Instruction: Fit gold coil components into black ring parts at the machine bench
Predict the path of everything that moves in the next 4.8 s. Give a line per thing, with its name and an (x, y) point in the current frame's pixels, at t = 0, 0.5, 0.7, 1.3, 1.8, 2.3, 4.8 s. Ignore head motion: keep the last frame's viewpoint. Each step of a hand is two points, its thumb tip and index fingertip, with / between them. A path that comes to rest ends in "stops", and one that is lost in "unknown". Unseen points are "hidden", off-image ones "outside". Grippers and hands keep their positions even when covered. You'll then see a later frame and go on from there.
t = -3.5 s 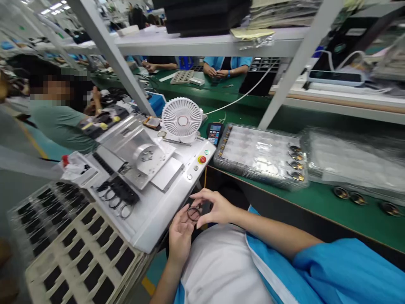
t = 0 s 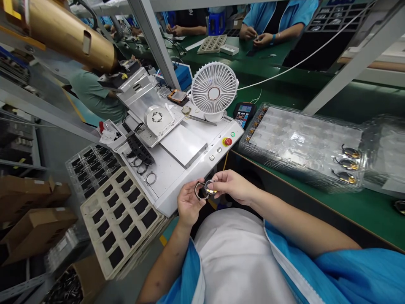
black disc with gold coil: (210, 187) (204, 195) (205, 196) (203, 195) (201, 192) (196, 189) hidden
beige slotted tray: (119, 218) (119, 218) (119, 218) (119, 218) (119, 218) (119, 218) (91, 169)
left hand: (205, 201)/(196, 182) (207, 207)/(194, 188) (207, 207)/(194, 188) (207, 207)/(194, 188) (206, 199)/(195, 186) (205, 196)/(188, 177) (121, 174)/(115, 169)
right hand: (204, 189)/(213, 188) (202, 198)/(208, 186) (202, 199)/(208, 186) (194, 202)/(207, 192) (193, 196)/(206, 191) unknown

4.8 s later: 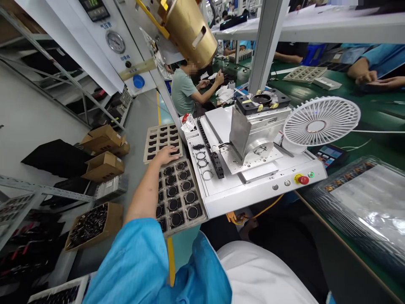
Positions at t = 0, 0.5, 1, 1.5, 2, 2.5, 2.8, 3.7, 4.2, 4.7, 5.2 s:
black ring part: (261, 99) (261, 99) (261, 99) (251, 99) (325, 136) hidden hidden (260, 218) (257, 222) (266, 235) (253, 217)
black disc with gold coil: hidden hidden hidden hidden hidden hidden hidden hidden outside (317, 216) (299, 206)
black ring part: hidden hidden (185, 164) (217, 138) (265, 98) (262, 96) (262, 96) hidden hidden hidden hidden
left hand: (183, 156)/(178, 150) (180, 157)/(180, 153) (185, 165)/(184, 165) (213, 152)/(209, 157) (276, 107)/(262, 107) (250, 178)/(253, 151) (239, 218)/(240, 206) (267, 223)/(263, 208) (264, 229)/(262, 212) (276, 253)/(272, 208) (259, 226)/(260, 201)

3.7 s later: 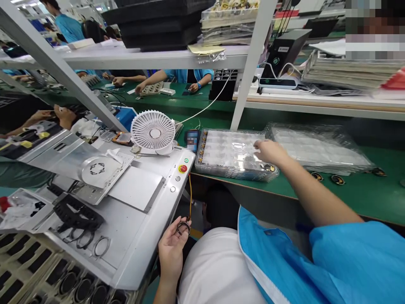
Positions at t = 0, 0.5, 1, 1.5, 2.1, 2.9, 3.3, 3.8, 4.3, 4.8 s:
black ring part: (183, 229) (181, 237) (184, 248) (171, 242) (190, 239) (192, 236) (172, 241) (169, 239) (169, 239) (176, 231)
black disc with gold coil: hidden (258, 146) (176, 219) (168, 218) (171, 216) (180, 207) (177, 213) (168, 240) (167, 240) (174, 232)
left hand: (184, 231)/(179, 218) (184, 240)/(178, 225) (187, 265)/(176, 219) (165, 259)/(168, 220) (198, 247)/(170, 220) (200, 247)/(183, 221) (181, 253)/(162, 232) (176, 255)/(159, 235) (175, 253)/(159, 234) (183, 239)/(169, 228)
right hand: (252, 153)/(251, 152) (252, 151)/(250, 148) (177, 217)/(169, 217) (165, 186)/(167, 185) (166, 223)/(168, 221) (173, 219)/(177, 214) (172, 217)/(181, 216) (163, 250)/(173, 229) (161, 248)/(172, 227) (164, 240)/(180, 227)

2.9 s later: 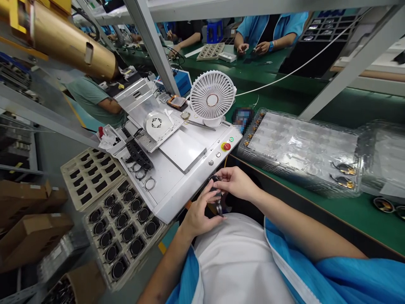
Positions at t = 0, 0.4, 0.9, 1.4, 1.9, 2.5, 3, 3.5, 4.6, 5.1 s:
black ring part: (219, 208) (203, 204) (201, 201) (200, 201) (206, 197) (193, 194) (197, 192) (220, 191) outside hidden
black disc with gold coil: (216, 179) (215, 183) (201, 201) (200, 201) (206, 197) (193, 194) (197, 192) (220, 191) outside hidden
left hand: (224, 220)/(217, 192) (210, 217)/(198, 192) (205, 216)/(194, 194) (204, 214)/(193, 193) (212, 207)/(202, 192) (201, 201)/(187, 183) (205, 198)/(191, 181) (221, 202)/(211, 182) (219, 211)/(221, 205) (128, 208)/(119, 203)
right hand: (209, 186)/(212, 184) (211, 184)/(216, 186) (198, 207)/(208, 194) (196, 205)/(206, 192) (200, 200)/(212, 196) (197, 145)/(208, 150) (194, 194)/(204, 194) (216, 192)/(223, 190) outside unknown

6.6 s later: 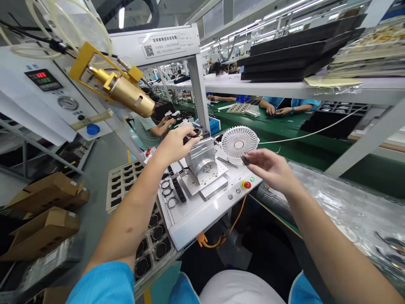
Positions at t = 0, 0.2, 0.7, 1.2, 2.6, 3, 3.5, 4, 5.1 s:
black ring part: (246, 159) (264, 179) (260, 193) hidden (246, 247) (254, 263) (230, 267) (221, 250) (240, 260)
black disc with gold coil: (402, 246) (402, 246) (402, 246) (402, 246) (394, 237) (307, 230) (238, 238) (225, 226) (241, 230)
left hand: (198, 137)/(196, 139) (195, 134)/(194, 136) (200, 149)/(193, 138) (200, 161)/(190, 137) (244, 249)/(241, 236) (253, 276)/(250, 241) (226, 279)/(233, 236) (217, 257)/(221, 226) (244, 274)/(243, 239)
right hand: (246, 165)/(246, 156) (265, 185)/(265, 179) (259, 198)/(259, 192) (248, 201)/(250, 180) (391, 228)/outside (304, 230)/(303, 214) (244, 239)/(238, 242) (226, 177)/(230, 177) (239, 237)/(236, 231)

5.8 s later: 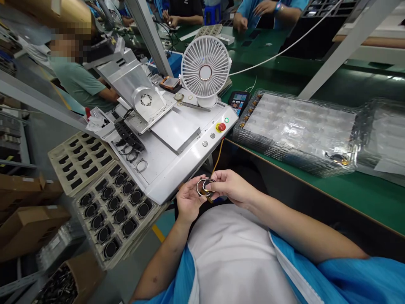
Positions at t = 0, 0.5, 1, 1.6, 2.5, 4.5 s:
black disc with gold coil: (208, 185) (204, 191) (203, 191) (197, 185) (198, 184) hidden
left hand: (206, 199)/(197, 180) (206, 202)/(195, 183) (206, 202)/(195, 183) (201, 194)/(190, 180) (206, 190)/(189, 172) (117, 183)/(117, 183)
right hand: (203, 189)/(213, 186) (201, 193)/(210, 182) (197, 193)/(208, 182) (191, 189)/(204, 185) (196, 186)/(208, 187) (220, 101)/(222, 94)

